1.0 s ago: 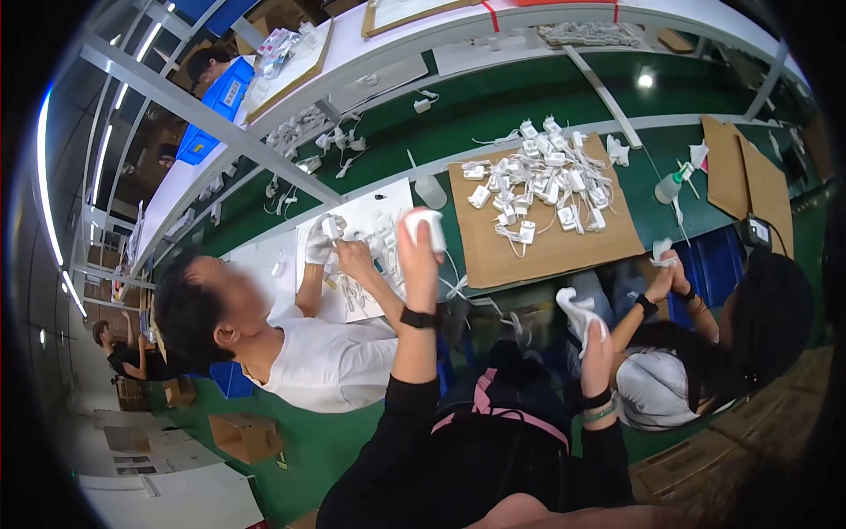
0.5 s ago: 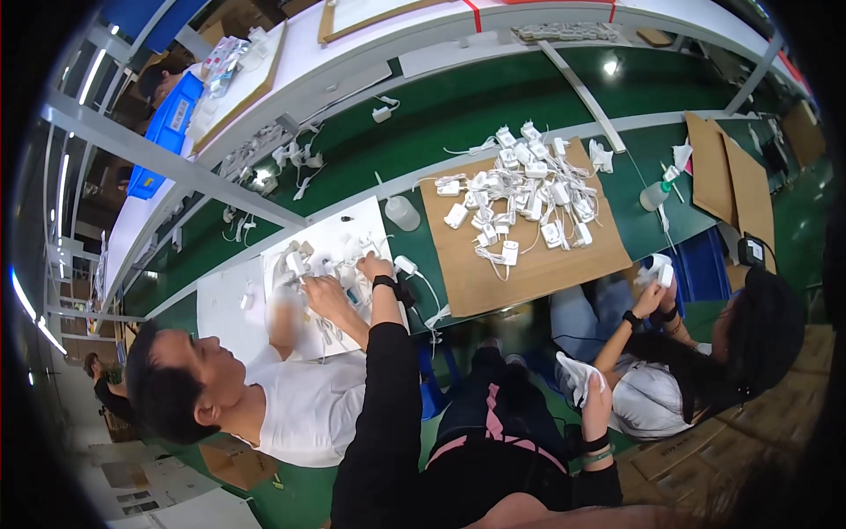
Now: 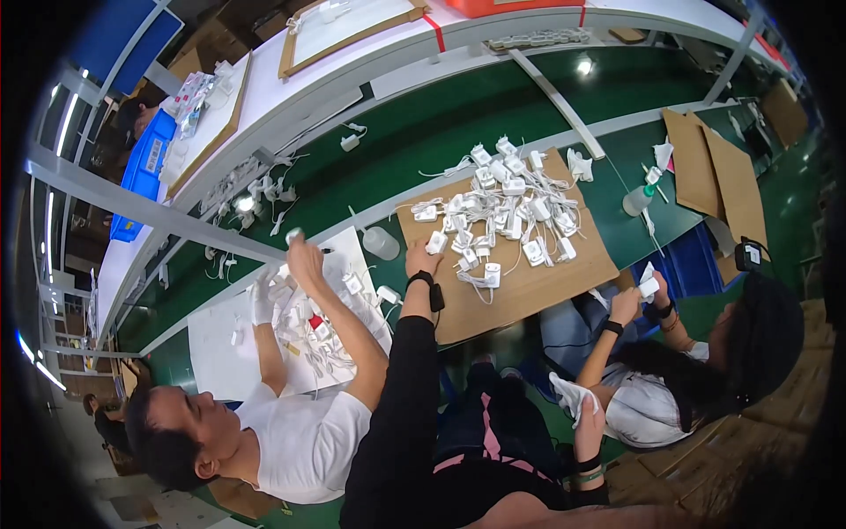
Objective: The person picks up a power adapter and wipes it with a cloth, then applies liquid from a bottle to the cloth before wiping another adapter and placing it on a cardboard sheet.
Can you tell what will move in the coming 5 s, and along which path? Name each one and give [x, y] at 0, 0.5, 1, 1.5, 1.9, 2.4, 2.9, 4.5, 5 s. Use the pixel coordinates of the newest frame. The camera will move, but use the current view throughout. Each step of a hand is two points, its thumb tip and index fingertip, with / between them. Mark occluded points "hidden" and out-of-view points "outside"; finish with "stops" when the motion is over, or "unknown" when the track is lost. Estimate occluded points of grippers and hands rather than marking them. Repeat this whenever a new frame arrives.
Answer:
white power adapter: [436, 242] [432, 263] [555, 380] hidden hidden hidden hidden [536, 374] [532, 386]
white wiping cloth: [572, 394] [586, 392] [565, 382] [541, 411] [547, 397] [553, 397] [542, 381] [576, 370] [541, 394]
left hand: [438, 253]/[427, 237] [421, 274]/[395, 245] [520, 371]/[549, 369] [516, 377]/[549, 371] [509, 376]/[545, 376] [540, 409]/[543, 388] [534, 392]/[526, 383] [547, 369]/[552, 354] [535, 373]/[545, 375]
right hand: [589, 394]/[571, 388] [606, 394]/[588, 386] [536, 415]/[538, 389] [539, 404]/[536, 374] [534, 427]/[533, 397] [530, 427]/[527, 400] [519, 431]/[518, 405] [532, 422]/[532, 387] [550, 376]/[541, 350]

